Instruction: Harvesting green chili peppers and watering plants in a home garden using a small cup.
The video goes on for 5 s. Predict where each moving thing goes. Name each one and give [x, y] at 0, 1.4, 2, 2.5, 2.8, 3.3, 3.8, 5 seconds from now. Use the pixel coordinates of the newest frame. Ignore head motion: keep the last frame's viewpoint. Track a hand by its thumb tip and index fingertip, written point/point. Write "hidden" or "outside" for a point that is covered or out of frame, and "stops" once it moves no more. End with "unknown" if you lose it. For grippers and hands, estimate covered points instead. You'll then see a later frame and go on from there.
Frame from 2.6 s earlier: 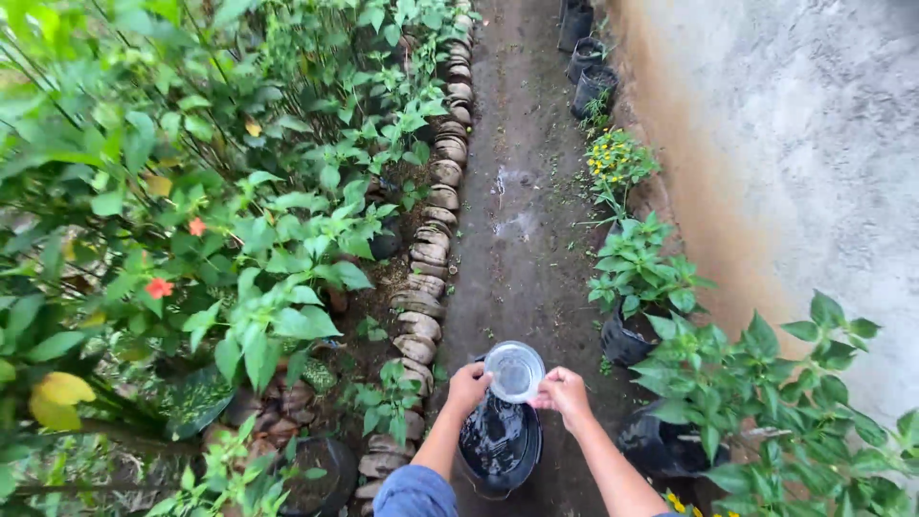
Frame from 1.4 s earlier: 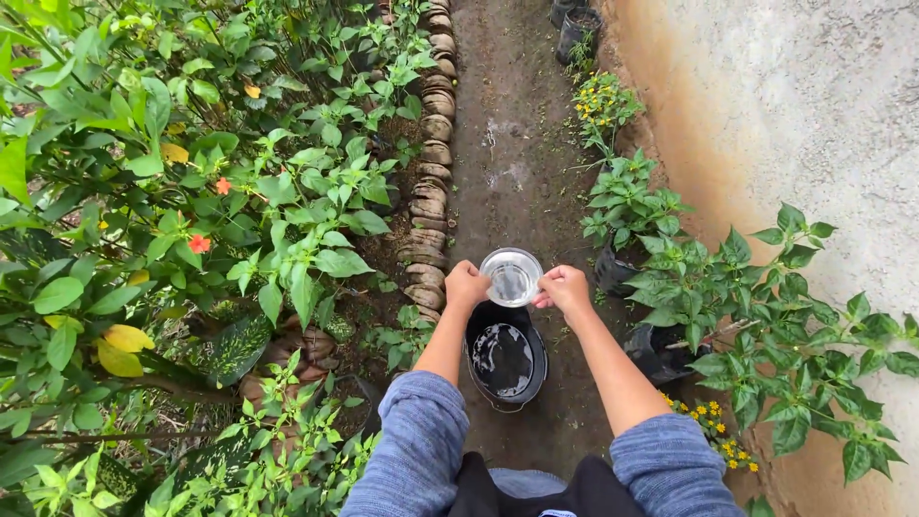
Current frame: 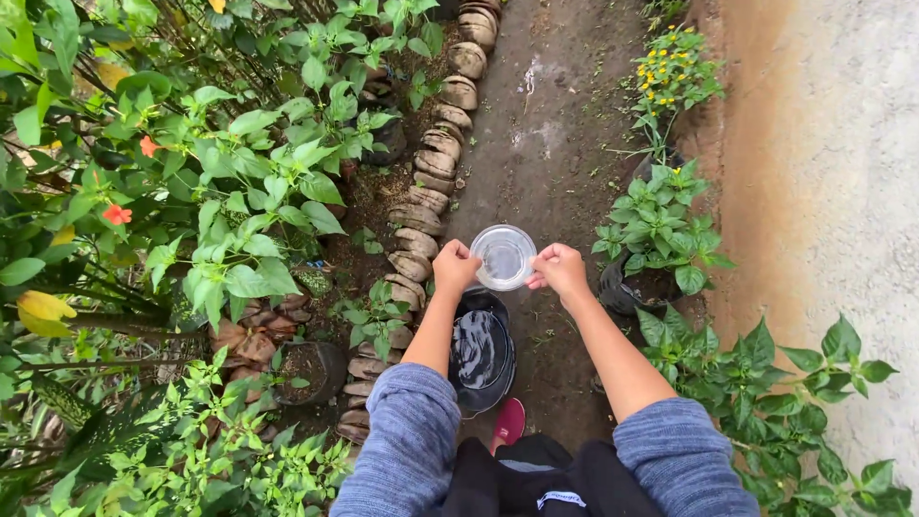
small clear plastic cup: [503, 257] [493, 233] [484, 223] [479, 221] [480, 215] [477, 228] [465, 227] [452, 320]
left hand: [479, 258]/[466, 259] [468, 238]/[457, 239] [462, 230]/[451, 231] [457, 227]/[446, 227] [458, 222]/[448, 222] [455, 236]/[447, 234] [446, 239]/[438, 236] [426, 343]/[424, 338]
right hand: [531, 257]/[535, 260] [519, 228]/[524, 231] [511, 219]/[517, 221] [504, 215]/[509, 215] [504, 210]/[510, 210] [503, 224]/[507, 224] [492, 224]/[497, 224] [475, 318]/[477, 318]

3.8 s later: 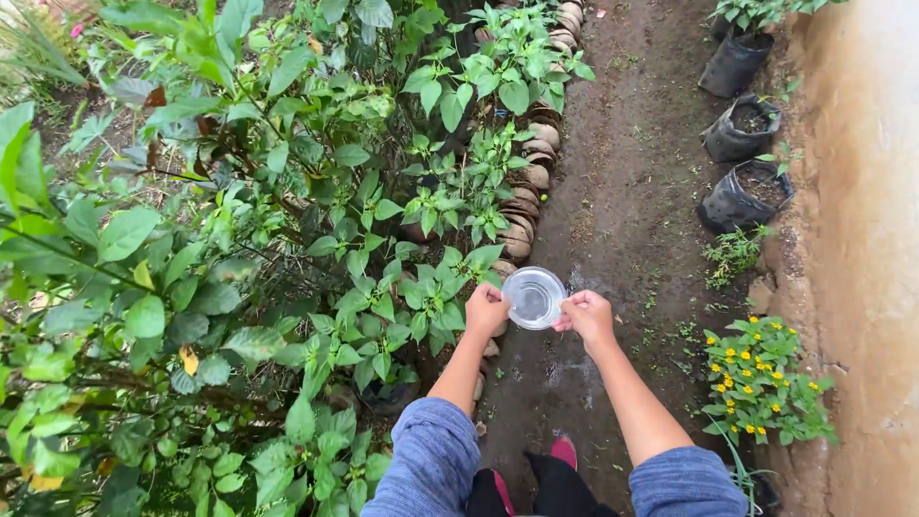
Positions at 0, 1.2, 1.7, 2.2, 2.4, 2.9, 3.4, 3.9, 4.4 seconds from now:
small clear plastic cup: [533, 297] [487, 382] [456, 422] [433, 425] [429, 424] [431, 416] [436, 410] [439, 410] [434, 404]
left hand: [509, 303]/[502, 298] [457, 400]/[456, 394] [400, 414]/[413, 387] [387, 417]/[396, 388] [388, 420]/[400, 391] [389, 423]/[407, 393] [390, 424]/[403, 397] [396, 418]/[402, 393] [398, 415]/[404, 393]
right hand: [562, 302]/[566, 303] [512, 387]/[514, 388] [478, 423]/[481, 423] [453, 425]/[456, 425] [447, 426]/[450, 425] [450, 419]/[453, 418] [452, 413]/[455, 413] [456, 411]/[460, 411] [449, 405]/[453, 407]

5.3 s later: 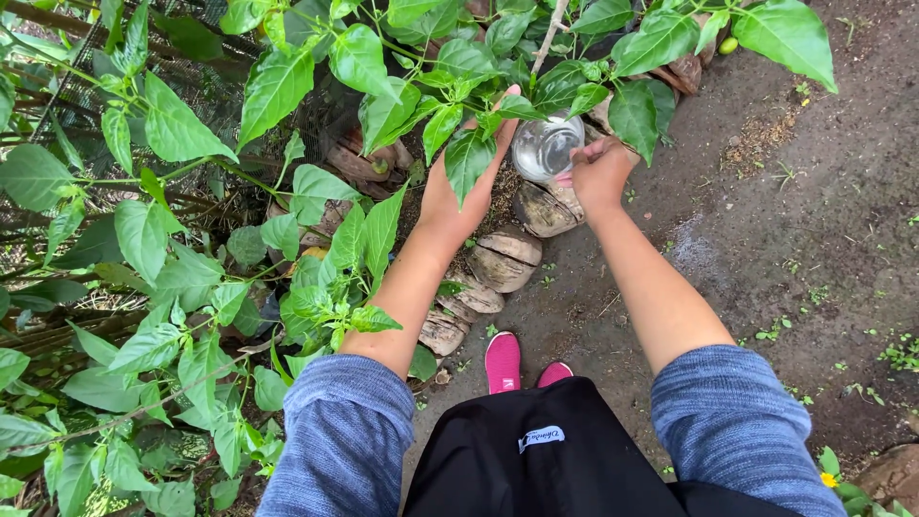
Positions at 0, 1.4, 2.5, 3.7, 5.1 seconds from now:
small clear plastic cup: [547, 148] [545, 146] [573, 145] outside outside
left hand: [503, 138]/[509, 96] [508, 130]/[515, 88] [480, 189]/[494, 128] outside outside
right hand: [576, 147]/[581, 152] [555, 147]/[562, 148] [585, 160]/[588, 168] outside outside

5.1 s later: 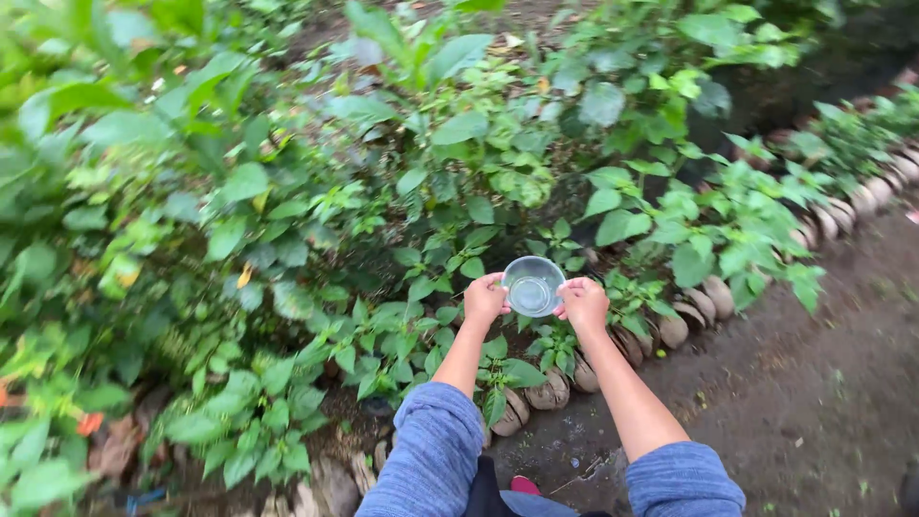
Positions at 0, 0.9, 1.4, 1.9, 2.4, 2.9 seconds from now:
small clear plastic cup: [533, 286] [441, 308] [377, 421] outside outside outside
left hand: [507, 286]/[507, 273] [434, 334]/[419, 330] [380, 452]/[364, 450] outside outside outside
right hand: [561, 286]/[562, 287] [453, 279]/[453, 280] [374, 390]/[377, 389] [310, 500]/[312, 497] outside outside

